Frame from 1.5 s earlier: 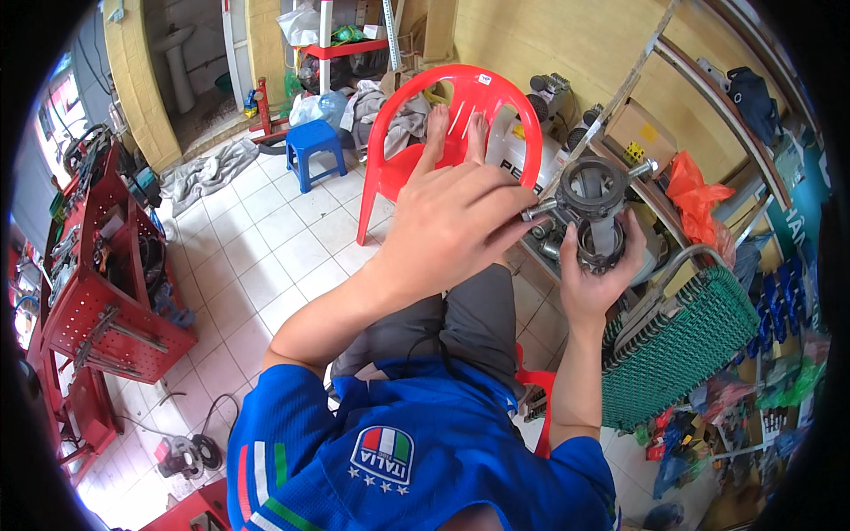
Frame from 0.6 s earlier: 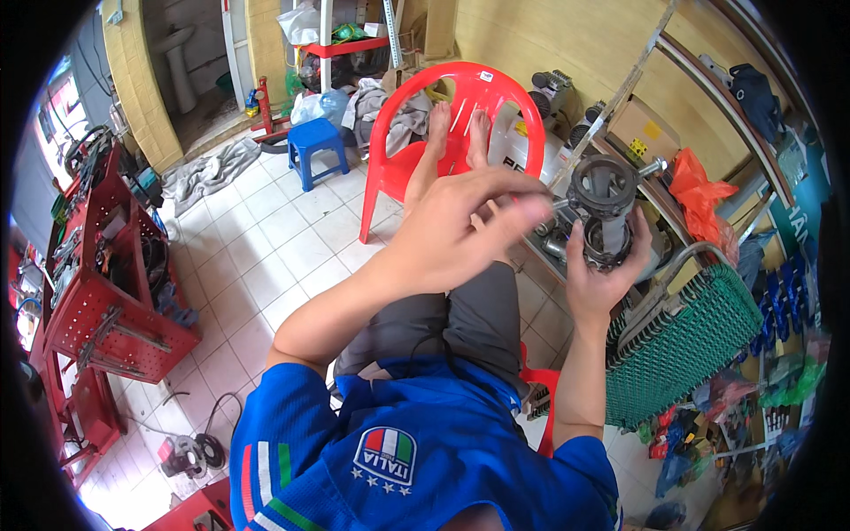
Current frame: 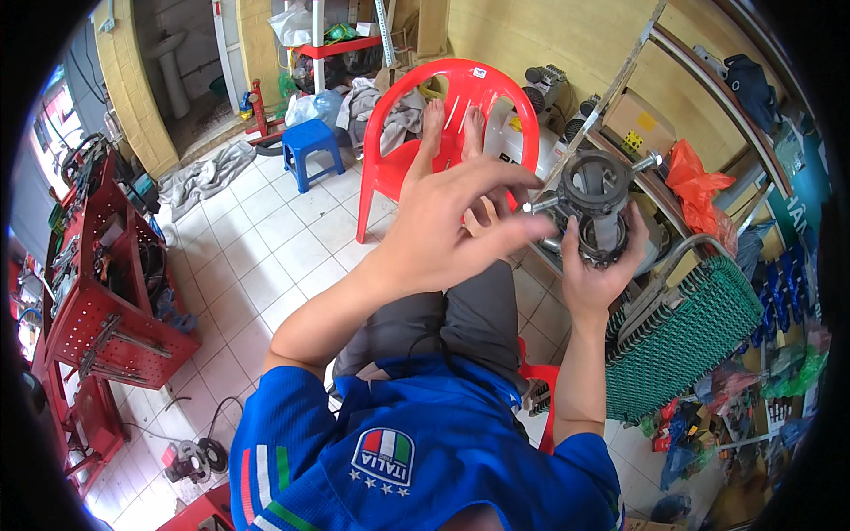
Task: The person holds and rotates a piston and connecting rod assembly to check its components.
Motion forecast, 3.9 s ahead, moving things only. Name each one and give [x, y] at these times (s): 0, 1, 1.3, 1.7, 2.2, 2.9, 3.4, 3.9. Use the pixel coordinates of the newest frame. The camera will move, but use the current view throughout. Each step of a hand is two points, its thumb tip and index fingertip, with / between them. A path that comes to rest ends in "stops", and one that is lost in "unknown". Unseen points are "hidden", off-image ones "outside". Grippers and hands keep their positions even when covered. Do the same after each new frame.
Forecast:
metal cage-shaped assembly with bolts: [596, 207] [595, 208] [596, 210] [583, 205] [579, 200] [535, 189] [549, 196] [565, 208]
left hand: [522, 221]/[523, 203] [539, 223]/[528, 197] [527, 214]/[526, 212] [529, 230]/[523, 194] [516, 215]/[517, 181] [453, 197]/[454, 164] [481, 214]/[478, 176] [514, 232]/[512, 191]
right hand: [568, 226]/[629, 200] [568, 228]/[632, 202] [566, 229]/[632, 204] [555, 231]/[615, 200] [558, 224]/[620, 196] [532, 226]/[588, 185] [542, 230]/[600, 190] [548, 233]/[601, 198]

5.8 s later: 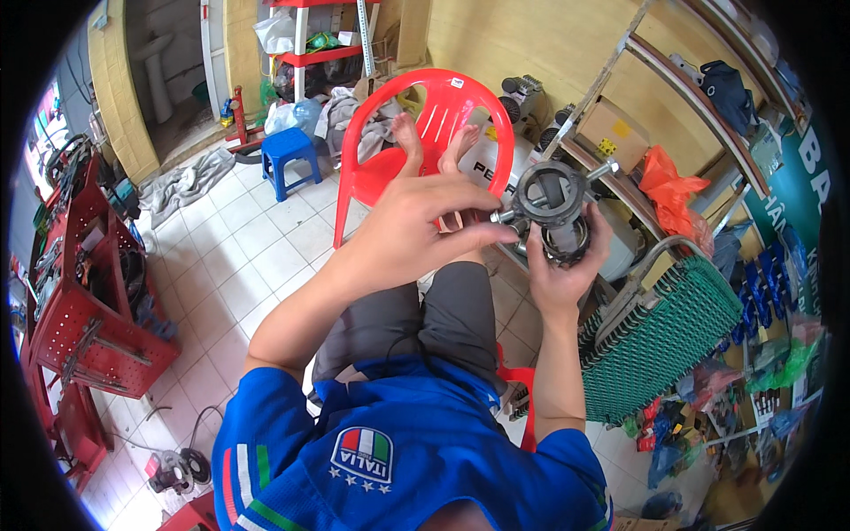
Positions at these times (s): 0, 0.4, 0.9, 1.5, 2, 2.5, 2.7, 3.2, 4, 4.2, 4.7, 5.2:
metal cage-shaped assembly with bolts: [555, 212] [553, 210] [548, 213] [533, 204] [530, 204] [525, 205] [527, 206] [525, 204] [457, 234] stops
left hand: [491, 223]/[491, 211] [488, 230]/[483, 210] [495, 224]/[488, 210] [488, 212]/[480, 195] [480, 211]/[472, 190] [482, 223]/[469, 199] [483, 223]/[471, 200] [474, 228]/[471, 202] [447, 174]/[464, 164] [444, 180]/[454, 169] [456, 169]/[468, 151] [451, 161]/[465, 145]
right hand: [532, 234]/[588, 202] [533, 235]/[588, 202] [531, 235]/[585, 202] [521, 232]/[576, 196] [517, 229]/[576, 194] [515, 230]/[573, 195] [514, 230]/[571, 196] [515, 232]/[570, 197] [470, 266]/[490, 210] [470, 264]/[486, 211] stops

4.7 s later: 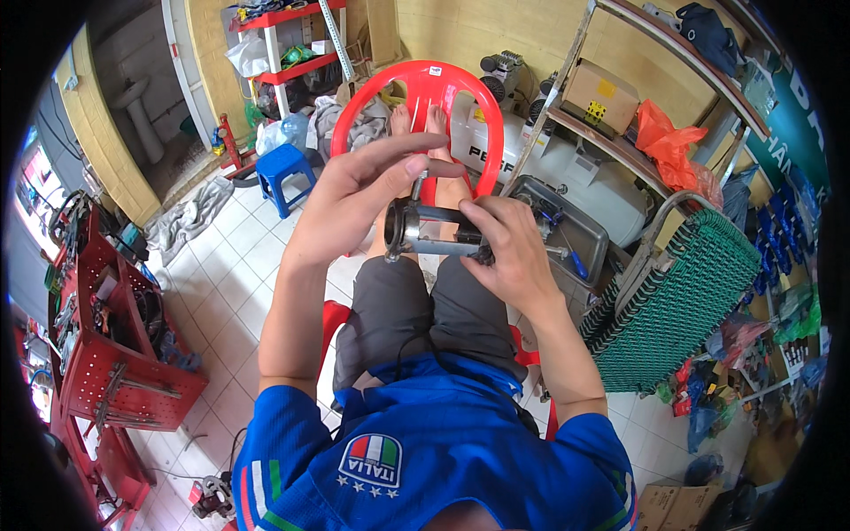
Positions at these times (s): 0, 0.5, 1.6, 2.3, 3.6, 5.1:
metal cage-shaped assembly with bolts: [438, 230] [437, 228] [430, 235] [436, 231] [438, 248] [438, 246]
left hand: [422, 165]/[436, 142] [417, 157]/[432, 137] [415, 161]/[422, 134] [409, 155]/[428, 139] [388, 200]/[395, 134] [366, 162]/[385, 113]
right hand: [463, 255]/[463, 201] [462, 255]/[461, 200] [458, 261]/[453, 204] [464, 257]/[462, 198] [481, 259]/[472, 235] [489, 259]/[480, 232]

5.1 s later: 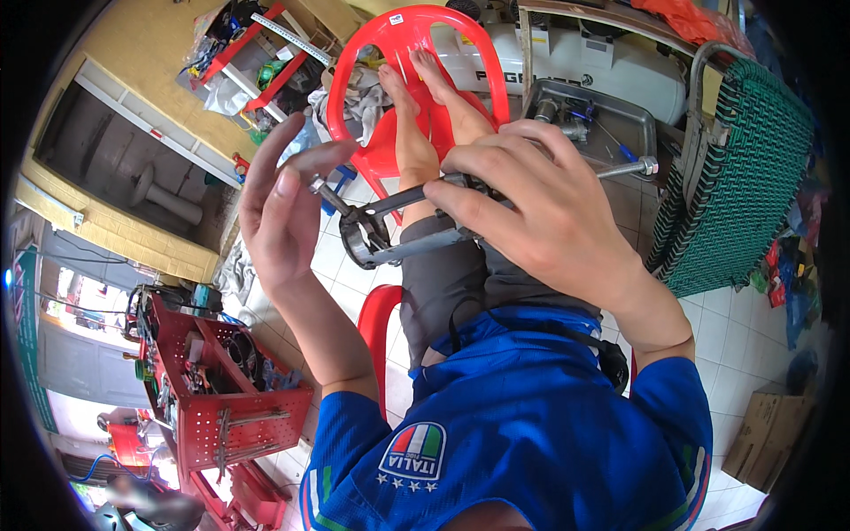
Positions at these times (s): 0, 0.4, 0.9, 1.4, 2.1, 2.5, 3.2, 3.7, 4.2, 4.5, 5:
left hand: [289, 178]/[297, 114] [333, 189]/[308, 118] [333, 190]/[306, 120] [305, 187]/[301, 120] [294, 187]/[310, 123] [306, 187]/[307, 124] [310, 192]/[315, 132] [321, 189]/[312, 129] [317, 215]/[295, 131] [337, 212]/[303, 126] [349, 208]/[320, 128]

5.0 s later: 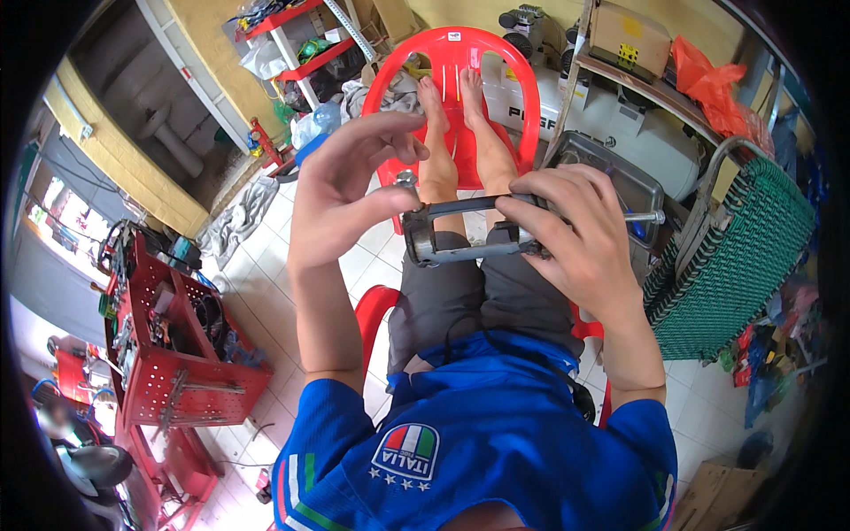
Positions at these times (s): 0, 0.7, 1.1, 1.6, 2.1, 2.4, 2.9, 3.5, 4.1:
metal cage-shaped assembly with bolts: [471, 228] [489, 223] [489, 222] [487, 232] [492, 228] [489, 231] stops
left hand: [418, 197]/[410, 114] [435, 182]/[425, 114] [442, 183]/[430, 112] [435, 206]/[431, 116] [435, 206]/[438, 134] [439, 200]/[424, 130] [434, 205]/[423, 120] [431, 201]/[423, 121] [431, 212]/[424, 127]
right hand: [525, 236]/[510, 203] [536, 239]/[519, 196] [539, 240]/[526, 194] [537, 244]/[526, 201] [537, 242]/[528, 198] [532, 245]/[521, 203] stops

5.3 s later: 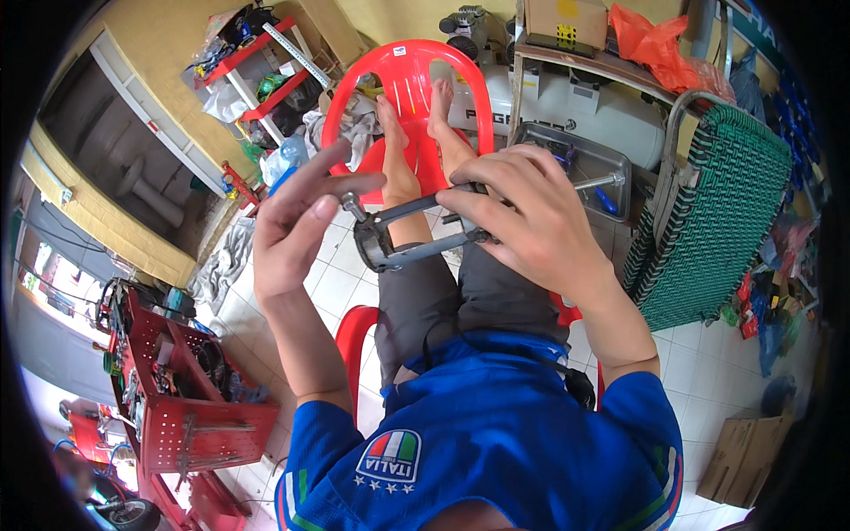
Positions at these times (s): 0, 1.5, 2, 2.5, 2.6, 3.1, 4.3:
left hand: [339, 211]/[339, 142] [341, 217]/[328, 144] [356, 225]/[330, 149] [362, 223]/[343, 145] [370, 226]/[344, 150] [356, 225]/[334, 150] [346, 223]/[335, 149]

